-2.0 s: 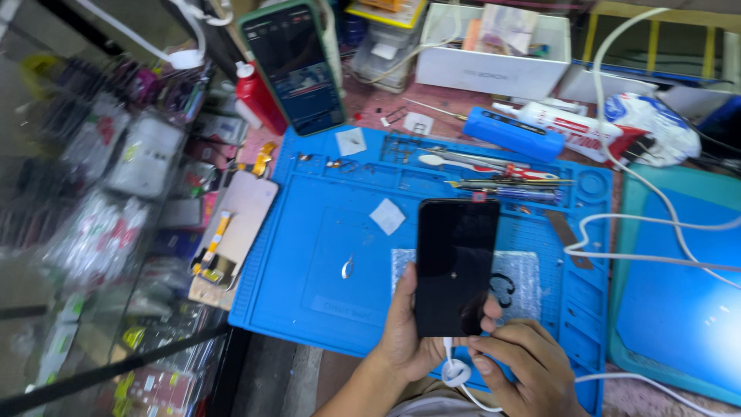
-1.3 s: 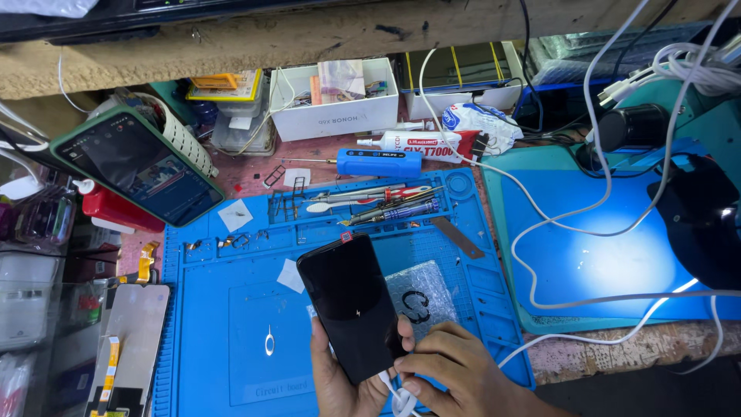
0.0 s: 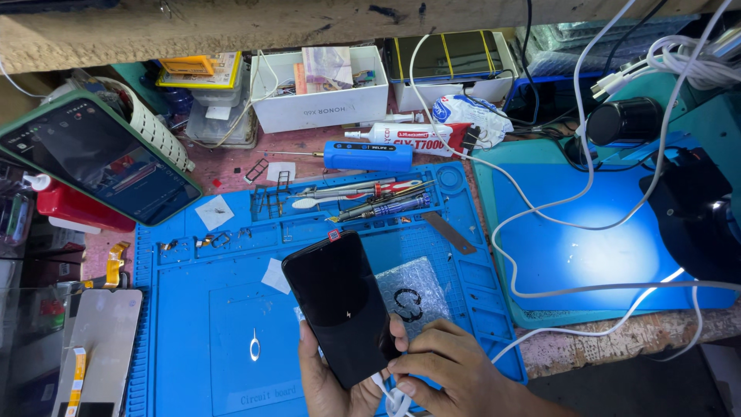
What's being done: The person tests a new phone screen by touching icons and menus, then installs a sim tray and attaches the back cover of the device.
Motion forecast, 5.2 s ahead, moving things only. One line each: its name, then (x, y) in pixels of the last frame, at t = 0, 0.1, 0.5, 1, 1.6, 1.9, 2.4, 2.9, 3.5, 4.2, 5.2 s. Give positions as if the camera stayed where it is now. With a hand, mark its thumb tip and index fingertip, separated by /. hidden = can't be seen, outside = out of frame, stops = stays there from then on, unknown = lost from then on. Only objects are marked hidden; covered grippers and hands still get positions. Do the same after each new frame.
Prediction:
black OPPO smartphone: (342, 309) (342, 309) (343, 308) (331, 307) (315, 287) (319, 283) (321, 292) (325, 295) (336, 311) (339, 317) (367, 322)
white charging cable: (397, 401) (397, 401) (398, 403) (395, 395) (516, 345) (520, 345) (522, 346) (400, 393) (380, 405) outside outside
left hand: (301, 324)/(369, 297) (300, 325)/(370, 298) (302, 324)/(370, 298) (290, 324)/(354, 290) (273, 316)/(331, 274) (271, 318)/(332, 276) (275, 313)/(338, 270) (281, 316)/(355, 281) (294, 336)/(377, 326) (284, 337)/(367, 316) (311, 330)/(393, 324)
right hand: (397, 386)/(396, 368) (398, 386)/(397, 369) (400, 389)/(398, 369) (393, 392)/(391, 370) (395, 380)/(386, 368) (395, 378)/(389, 365) (394, 386)/(392, 369) (393, 385)/(391, 365) (390, 413)/(390, 382) (383, 410)/(385, 386) (416, 383)/(408, 308)

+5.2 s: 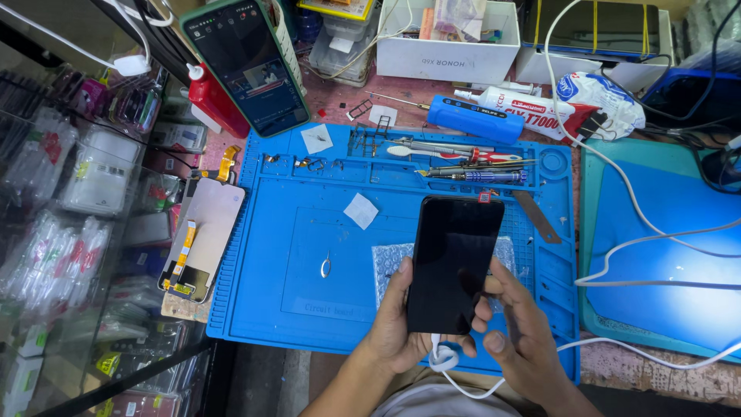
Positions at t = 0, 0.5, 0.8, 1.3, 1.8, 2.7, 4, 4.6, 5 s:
black OPPO smartphone: (453, 265) (457, 264) (457, 263) (466, 263) (461, 264) (459, 264) (460, 264) (453, 257) (464, 253)
right hand: (488, 334)/(495, 265) (482, 322)/(500, 261) (480, 321)/(497, 261) (488, 320)/(508, 262) (482, 321)/(500, 261) (480, 317)/(496, 259) (484, 320)/(501, 262) (474, 321)/(494, 257) (497, 301)/(485, 269)

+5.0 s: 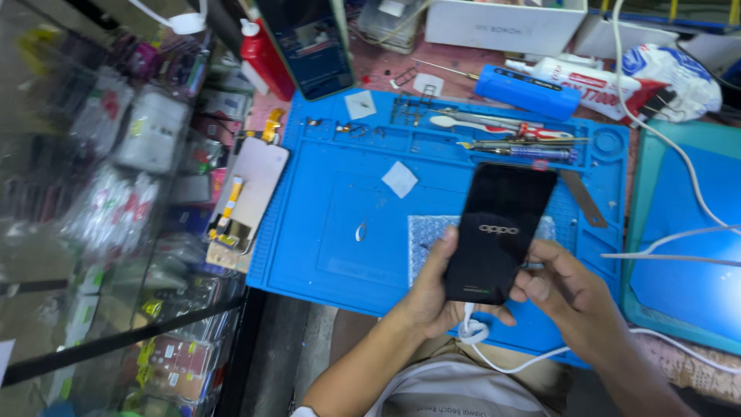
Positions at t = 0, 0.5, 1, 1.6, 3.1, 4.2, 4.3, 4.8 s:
black OPPO smartphone: (498, 234) (482, 213) (475, 233) (494, 241) (486, 240) stops
left hand: (445, 224)/(515, 253) (430, 203)/(502, 234) (411, 222)/(492, 261) (424, 231)/(501, 272) stops
right hand: (527, 285)/(517, 253) (574, 259)/(586, 235) (369, 82)/(346, 39) (385, 95)/(366, 53) (339, 97)/(332, 42) (342, 101)/(331, 58) (343, 102)/(333, 46) (342, 103)/(327, 65)

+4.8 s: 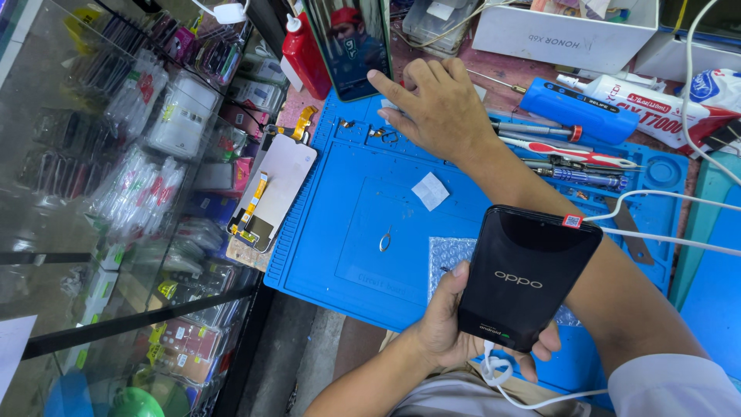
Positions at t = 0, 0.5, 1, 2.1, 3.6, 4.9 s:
black OPPO smartphone: (523, 278) (522, 278) (525, 277) (527, 276) (500, 263) (495, 260)
white charging cable: (496, 370) (495, 370) (495, 372) (494, 372) (497, 374) (672, 389)
left hand: (454, 256)/(535, 306) (454, 255)/(535, 306) (455, 256)/(535, 304) (460, 254)/(538, 305) (444, 248)/(532, 284) (449, 249)/(520, 262)
right hand: (382, 113)/(372, 73) (382, 114)/(374, 73) (379, 116)/(376, 59) (377, 118)/(367, 58) (572, 287)/(558, 276) (546, 330)/(552, 308)

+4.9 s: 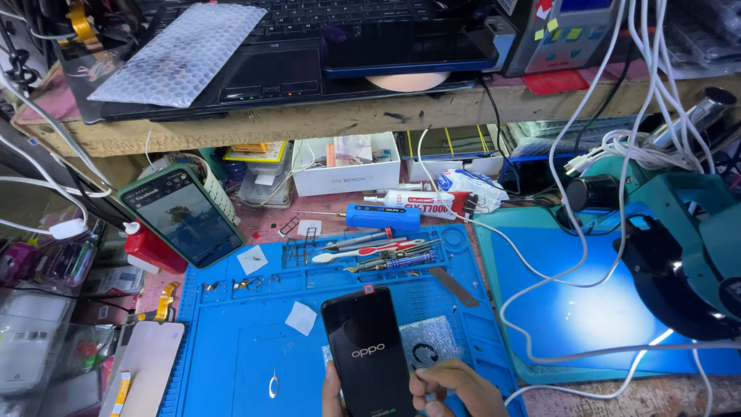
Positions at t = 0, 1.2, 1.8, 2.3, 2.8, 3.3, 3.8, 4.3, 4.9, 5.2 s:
white charging cable: (521, 392) outside stops
left hand: (328, 365)/(388, 346) (328, 361)/(392, 365) stops
right hand: (427, 395)/(424, 372) (444, 399)/(436, 359) (436, 396)/(435, 364) (433, 398)/(433, 364) (436, 399)/(437, 366) (448, 392)/(450, 364) (442, 394)/(444, 365) (442, 395)/(442, 371) (438, 396)/(437, 373) (438, 397)/(435, 374)

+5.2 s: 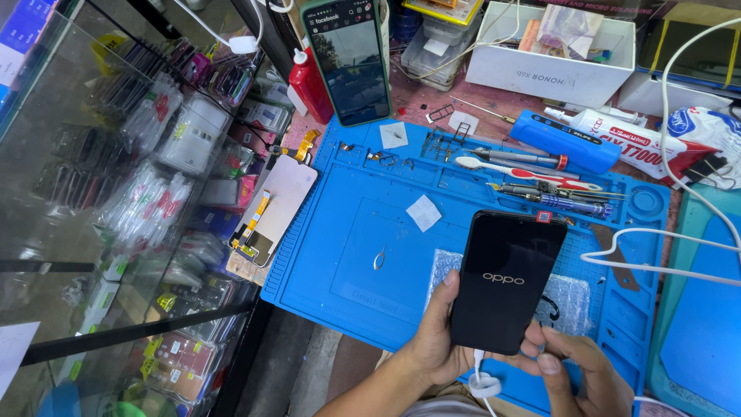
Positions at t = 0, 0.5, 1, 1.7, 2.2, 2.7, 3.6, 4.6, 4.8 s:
white charging cable: (484, 383) (484, 385) (484, 386) (485, 386) (484, 386) (483, 386) (483, 385) (497, 371) (497, 369)
left hand: (445, 265)/(522, 305) (446, 267)/(523, 305) (446, 269)/(522, 310) (446, 270)/(523, 311) (445, 270)/(523, 313) (445, 270)/(523, 306) (444, 269)/(522, 305) (450, 277)/(517, 282) (450, 275)/(518, 283)

